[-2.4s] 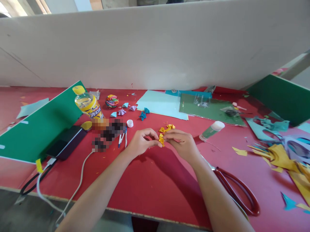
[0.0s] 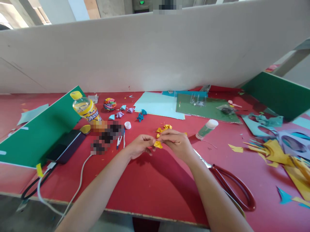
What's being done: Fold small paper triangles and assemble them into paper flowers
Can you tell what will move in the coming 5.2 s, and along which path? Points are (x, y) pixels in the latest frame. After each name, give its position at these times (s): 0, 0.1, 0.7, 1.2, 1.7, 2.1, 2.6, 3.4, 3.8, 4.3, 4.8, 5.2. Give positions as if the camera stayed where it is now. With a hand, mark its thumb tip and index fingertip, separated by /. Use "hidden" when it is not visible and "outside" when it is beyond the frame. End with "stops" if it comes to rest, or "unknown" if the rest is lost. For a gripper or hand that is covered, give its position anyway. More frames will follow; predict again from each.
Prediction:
yellow folded paper flower piece: (158, 144) (158, 147) (157, 139) (159, 143) (161, 136) (162, 136) hidden hidden hidden hidden hidden hidden
small yellow folded paper triangle: hidden hidden hidden hidden hidden hidden hidden hidden (150, 134) (151, 139) (153, 142) (144, 153)
small yellow folded paper triangle: hidden hidden hidden hidden hidden hidden (163, 142) (162, 138) (164, 139) (159, 141) (156, 144) (161, 140)
left hand: (156, 141)/(156, 144) (157, 145)/(156, 147) (156, 137)/(158, 142) (158, 141)/(160, 142) (160, 139)/(161, 139) (161, 140)/(161, 135) (157, 140)/(162, 140) (154, 132)/(152, 134) (152, 135)/(150, 132) (150, 139)/(155, 135) (151, 139)/(154, 134) (144, 142)/(149, 141)
right hand: (162, 138)/(157, 142) (160, 140)/(156, 144) (159, 137)/(155, 136) (159, 136)/(158, 139) (165, 132)/(162, 135) (172, 127)/(170, 129) (165, 138)/(162, 142) (165, 133)/(162, 135) (165, 134)/(163, 137) (160, 137)/(158, 139) (158, 140)/(155, 142) (162, 135)/(161, 138)

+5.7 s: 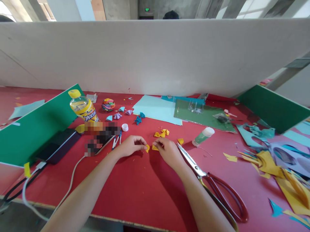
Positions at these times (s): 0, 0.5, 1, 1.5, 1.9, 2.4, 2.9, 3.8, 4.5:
small yellow folded paper triangle: (147, 148) (149, 143) (149, 144) (153, 144) (151, 142) (149, 144) (148, 144) (149, 142) (147, 146)
small yellow folded paper triangle: (155, 148) (151, 151) (151, 153) (153, 146) (150, 145) (148, 147) (148, 147) (149, 145) (148, 147)
left hand: (148, 147)/(146, 146) (151, 146)/(148, 144) (150, 145)/(148, 143) (152, 142)/(153, 143) (151, 140)/(150, 140) (150, 143)/(150, 142) (149, 143)/(148, 143) (148, 140)/(149, 139) (147, 146)/(147, 148)
right hand: (156, 143)/(154, 146) (152, 147)/(152, 152) (152, 148)/(149, 152) (154, 140)/(150, 140) (152, 139)/(150, 140) (150, 141)/(148, 141) (149, 141)/(146, 140) (151, 141)/(150, 144) (150, 146)/(150, 148)

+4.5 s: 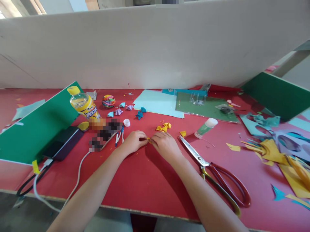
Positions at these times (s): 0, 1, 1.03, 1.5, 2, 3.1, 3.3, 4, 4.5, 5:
small yellow folded paper triangle: (149, 140) (152, 143) (152, 144) (147, 151) (146, 155) (153, 138) stops
small yellow folded paper triangle: (150, 141) (153, 144) (153, 144) (148, 152) (147, 156) (154, 140) (154, 139) (154, 142) stops
left hand: (149, 140)/(150, 142) (153, 143)/(150, 144) (154, 143)/(150, 144) (147, 151)/(148, 152) (144, 153)/(149, 155) (152, 138)/(147, 137) (155, 141)/(150, 139) (153, 142)/(152, 141) (152, 139)/(153, 140) (155, 142)/(153, 140)
right hand: (152, 139)/(153, 142) (155, 139)/(150, 142) (154, 139)/(150, 141) (152, 148)/(145, 145) (150, 149)/(145, 150) (161, 135)/(155, 137) stops

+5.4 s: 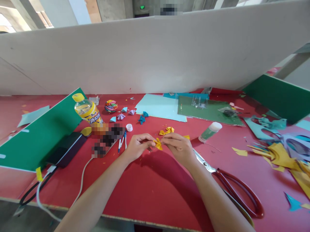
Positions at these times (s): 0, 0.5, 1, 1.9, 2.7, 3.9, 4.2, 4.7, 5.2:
left hand: (156, 143)/(156, 143) (158, 144)/(155, 141) (158, 148)/(155, 145) (160, 150)/(156, 149) (155, 146)/(154, 143) (154, 139)/(154, 136) (155, 141)/(156, 135) (158, 144)/(155, 142) (155, 139)/(155, 139)

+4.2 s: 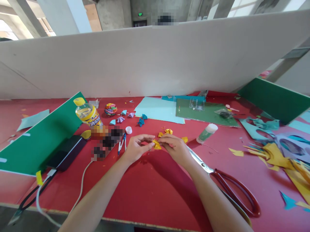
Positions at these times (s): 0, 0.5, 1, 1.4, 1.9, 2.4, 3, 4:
left hand: (155, 143)/(155, 137) (157, 146)/(154, 144) (154, 141)/(154, 141) (153, 141)/(150, 143) (153, 143)/(154, 143) (153, 143)/(155, 143) (155, 143)/(155, 138) (153, 141)/(152, 138)

